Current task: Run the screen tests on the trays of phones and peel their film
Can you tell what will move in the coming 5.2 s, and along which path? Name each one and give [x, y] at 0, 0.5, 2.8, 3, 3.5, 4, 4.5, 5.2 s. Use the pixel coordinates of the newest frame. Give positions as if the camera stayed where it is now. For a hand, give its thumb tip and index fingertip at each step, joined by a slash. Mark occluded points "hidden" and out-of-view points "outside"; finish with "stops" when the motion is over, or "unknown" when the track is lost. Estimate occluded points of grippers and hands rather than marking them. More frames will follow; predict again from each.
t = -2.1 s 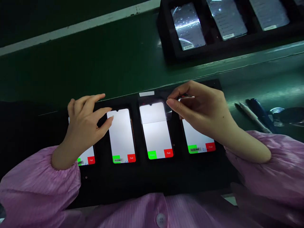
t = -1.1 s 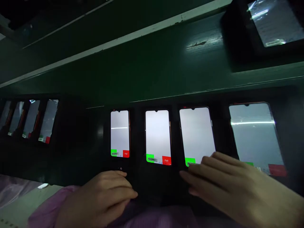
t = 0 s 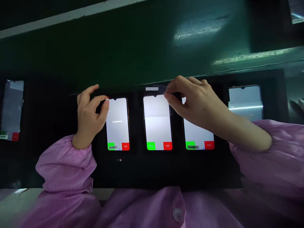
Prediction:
clear screen film with barcode label: [156, 102] [158, 104] [161, 120] stops
clear screen film with barcode label: [118, 124] [118, 124] [106, 134] [117, 138] [114, 90] [113, 94] [113, 97] [118, 122]
left hand: [106, 100]/[108, 100] [108, 107]/[109, 109] [87, 127]/[83, 116] [88, 123]/[71, 106] [89, 120]/[79, 106] [90, 121]/[86, 110] [101, 140]/[112, 127] [103, 163]/[108, 148]
right hand: [166, 95]/[166, 95] [173, 100]/[174, 103] unknown

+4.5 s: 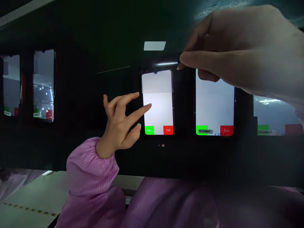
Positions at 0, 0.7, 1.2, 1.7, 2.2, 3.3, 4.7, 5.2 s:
clear screen film with barcode label: [157, 66] [158, 104] stops
left hand: [138, 123]/[151, 109] [140, 151]/[147, 134] [160, 148]/[173, 137] [180, 118]/[175, 98] [191, 96]/[188, 81] [144, 105]/[138, 90] [163, 151]/[157, 133] [193, 112]/[186, 96]
right hand: [180, 58]/[184, 59] [236, 153]/[224, 136] outside outside outside outside outside [274, 109]/[280, 87]

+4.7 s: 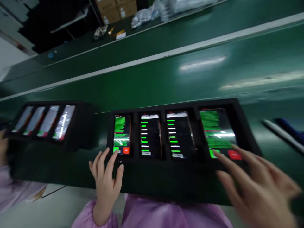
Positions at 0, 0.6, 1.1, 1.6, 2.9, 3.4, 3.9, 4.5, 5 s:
left hand: [120, 164]/[118, 151] [145, 141]/[143, 130] [111, 143]/[100, 133] [115, 144]/[104, 134] [118, 152]/[113, 143] [121, 150]/[114, 140] [122, 156]/[117, 146] [124, 159]/[119, 147] [124, 158]/[120, 146]
right hand: [222, 172]/[218, 150] [185, 142]/[186, 130] [260, 150]/[243, 142] [244, 158]/[226, 144] unknown

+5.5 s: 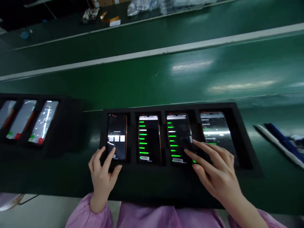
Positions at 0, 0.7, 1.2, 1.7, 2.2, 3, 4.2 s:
left hand: [118, 162]/[114, 150] [142, 159]/[135, 142] [150, 165]/[143, 148] [153, 167]/[147, 149] [151, 166]/[146, 150] [148, 164]/[146, 151] [139, 155]/[131, 139]
right hand: [193, 159]/[186, 150] [190, 158]/[184, 151] [191, 158]/[185, 152] [191, 157]/[184, 151] [192, 154]/[185, 148] [250, 154]/[229, 145] [204, 151]/[196, 138]

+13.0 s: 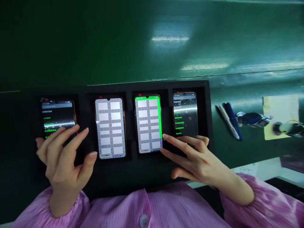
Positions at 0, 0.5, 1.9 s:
right hand: [167, 171]/[161, 149] [147, 175]/[144, 153] [159, 157]/[150, 136]

